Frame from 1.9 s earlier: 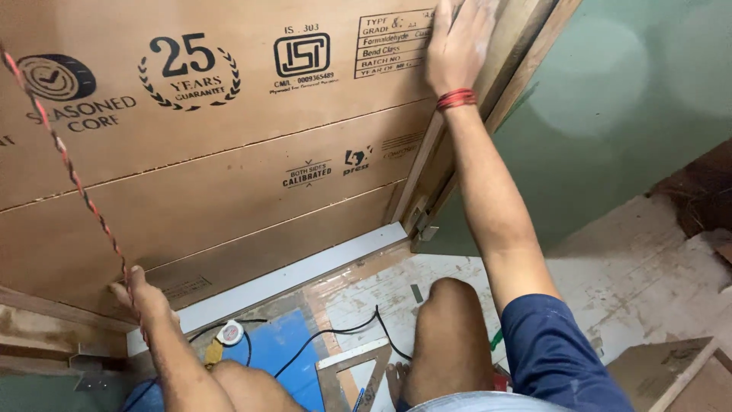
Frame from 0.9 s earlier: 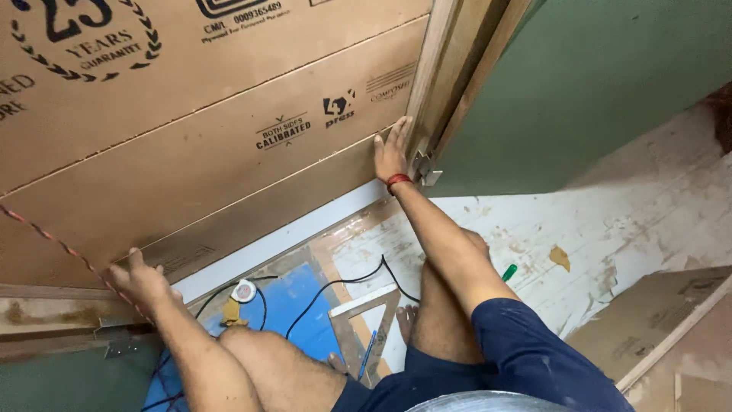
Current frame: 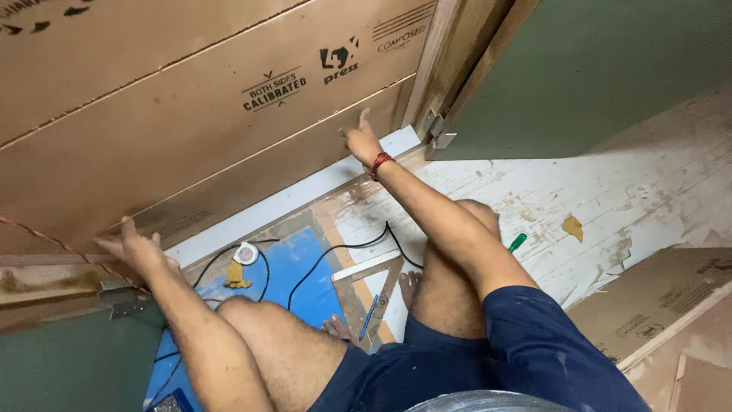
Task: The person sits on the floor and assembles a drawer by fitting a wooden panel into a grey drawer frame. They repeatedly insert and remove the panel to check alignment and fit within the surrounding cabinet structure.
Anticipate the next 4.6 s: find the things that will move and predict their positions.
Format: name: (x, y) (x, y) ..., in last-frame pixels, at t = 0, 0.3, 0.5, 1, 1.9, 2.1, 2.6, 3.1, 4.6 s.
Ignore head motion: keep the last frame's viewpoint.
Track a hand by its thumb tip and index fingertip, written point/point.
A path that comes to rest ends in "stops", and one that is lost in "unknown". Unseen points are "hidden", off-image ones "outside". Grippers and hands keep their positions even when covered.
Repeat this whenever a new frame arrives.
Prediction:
grey drawer with plywood front: (278, 167) (271, 166) (267, 172) (266, 164) (283, 166) (277, 174) (262, 173) stops
left hand: (124, 221)/(91, 231) (116, 216)/(84, 233) (108, 228)/(82, 246) (122, 220)/(73, 240) (105, 220)/(76, 226) (69, 255)/(61, 259) (55, 248)/(58, 254) (32, 255)/(25, 250) (75, 229)/(58, 249)
right hand: (343, 126)/(370, 107) (318, 156)/(322, 135) (314, 206)/(303, 186) (329, 212)/(314, 190) (376, 181)/(363, 162) (371, 156)/(369, 151) (389, 143)/(399, 143) (406, 128)/(412, 102) (377, 109)/(400, 90)

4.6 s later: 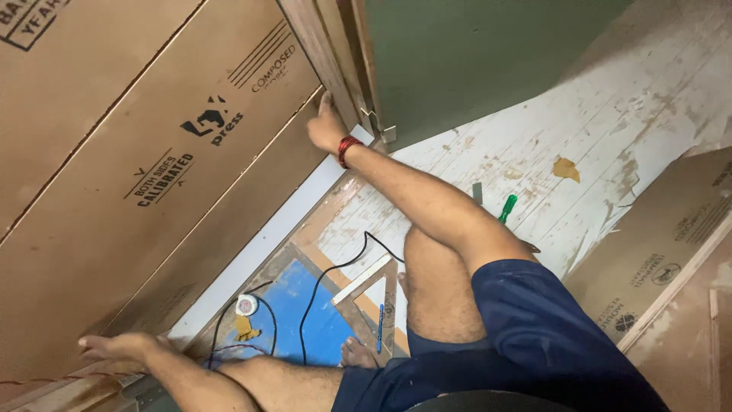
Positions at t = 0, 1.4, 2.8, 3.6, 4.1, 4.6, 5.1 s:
grey drawer with plywood front: (234, 223) (252, 203) (236, 211) stops
left hand: (78, 344)/(80, 360) (133, 283)/(123, 311) (388, 354)/(386, 358) (387, 354)/(387, 351) (388, 347)/(386, 347) stops
right hand: (312, 120)/(330, 91) (303, 136)/(311, 99) (297, 226)/(280, 209) (299, 219)/(282, 203) (299, 216)/(286, 198) (299, 116)/(321, 79) (300, 118)/(319, 74)

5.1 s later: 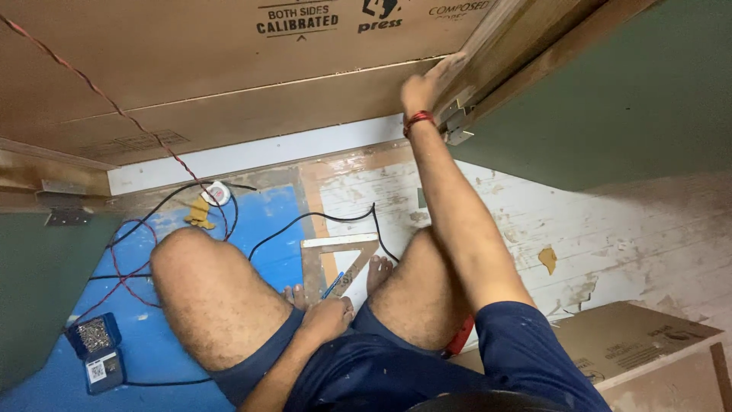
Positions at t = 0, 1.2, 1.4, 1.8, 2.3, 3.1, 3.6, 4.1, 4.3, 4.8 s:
grey drawer with plywood front: (274, 111) (269, 108) (269, 105) (270, 107) (270, 108) (265, 104) (270, 103) (270, 103) (285, 97) (263, 107)
left hand: (352, 314)/(349, 312) (350, 309)/(347, 309) (352, 310)/(349, 307) (353, 310)/(350, 306) (351, 308)/(348, 306) (350, 306)/(348, 301) (352, 304)/(349, 300) (87, 154)/(100, 150) (48, 116)/(82, 107) (120, 111)/(143, 109)
right hand: (417, 75)/(465, 52) (425, 64)/(471, 36) (421, 62)/(462, 40) (411, 55)/(448, 41) (406, 58)/(447, 41) (410, 67)/(418, 56) (360, 88)/(359, 81) (342, 85)/(337, 83) (350, 83)/(342, 78) (342, 69)/(332, 79)

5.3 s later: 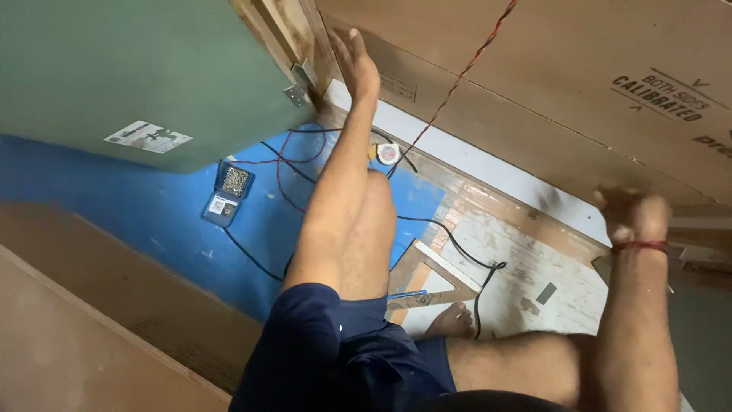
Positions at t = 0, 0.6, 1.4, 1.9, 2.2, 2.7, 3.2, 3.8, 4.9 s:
grey drawer with plywood front: (492, 140) (490, 137) (471, 135) (464, 128) (465, 129) (479, 122) (507, 123) (516, 138) (527, 123)
left hand: (352, 30)/(328, 27) (351, 23)/(323, 18) (364, 27)/(323, 14) (363, 30)/(325, 21) (381, 59)/(348, 47) (380, 54)/(354, 39) (383, 52)/(367, 41) (392, 39)/(354, 21) (364, 24)/(363, 13)
right hand: (644, 189)/(625, 182) (686, 207)/(677, 189) (663, 208)/(659, 203) (655, 205)/(647, 196) (643, 194)/(646, 189) (594, 196)/(602, 198) (610, 178)/(641, 178) (629, 169)/(681, 184) (564, 178)/(596, 170)

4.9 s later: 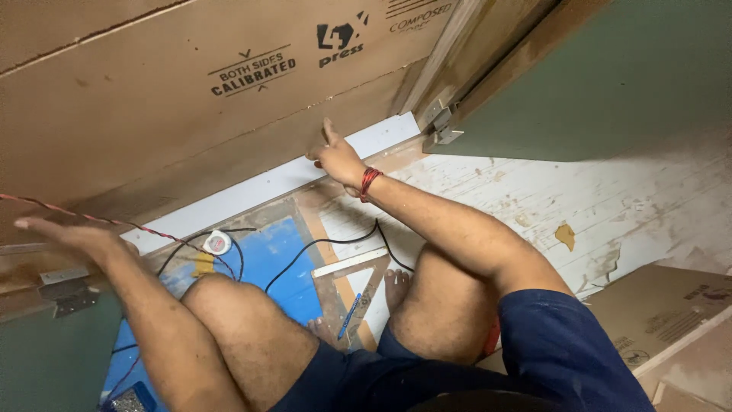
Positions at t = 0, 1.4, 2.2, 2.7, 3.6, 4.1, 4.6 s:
grey drawer with plywood front: (257, 151) (257, 151) (257, 151) (246, 142) (240, 182) (264, 229) (267, 233)
left hand: (26, 224)/(29, 202) (54, 188)/(58, 170) (254, 155)/(260, 148) (224, 174)/(249, 165) (233, 198)/(259, 182) (263, 235)/(271, 212) (262, 231)/(270, 208)
right hand: (312, 152)/(331, 117) (274, 170)/(275, 164) (312, 170)/(300, 146) (314, 178)/(302, 160) (282, 169)/(260, 153) (286, 238)/(285, 219) (290, 237)/(264, 219)

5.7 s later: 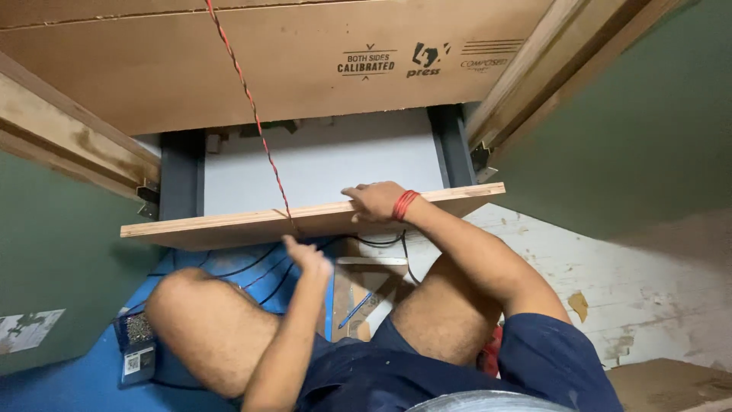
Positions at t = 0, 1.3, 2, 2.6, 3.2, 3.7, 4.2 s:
grey drawer with plywood front: (318, 220) (311, 198) (305, 199) (316, 188) (315, 162) (323, 156) (319, 155)
left hand: (285, 238)/(292, 238) (166, 191)/(164, 194) (164, 189)/(145, 194) (171, 177)/(160, 185) (166, 150)/(157, 153) (180, 148)/(180, 158) (174, 147)/(176, 156)
right hand: (354, 222)/(344, 192) (411, 183)/(426, 172) (411, 188)/(425, 178) (415, 176)/(428, 170) (395, 146)/(420, 129) (404, 137)/(427, 112) (408, 133)/(426, 114)

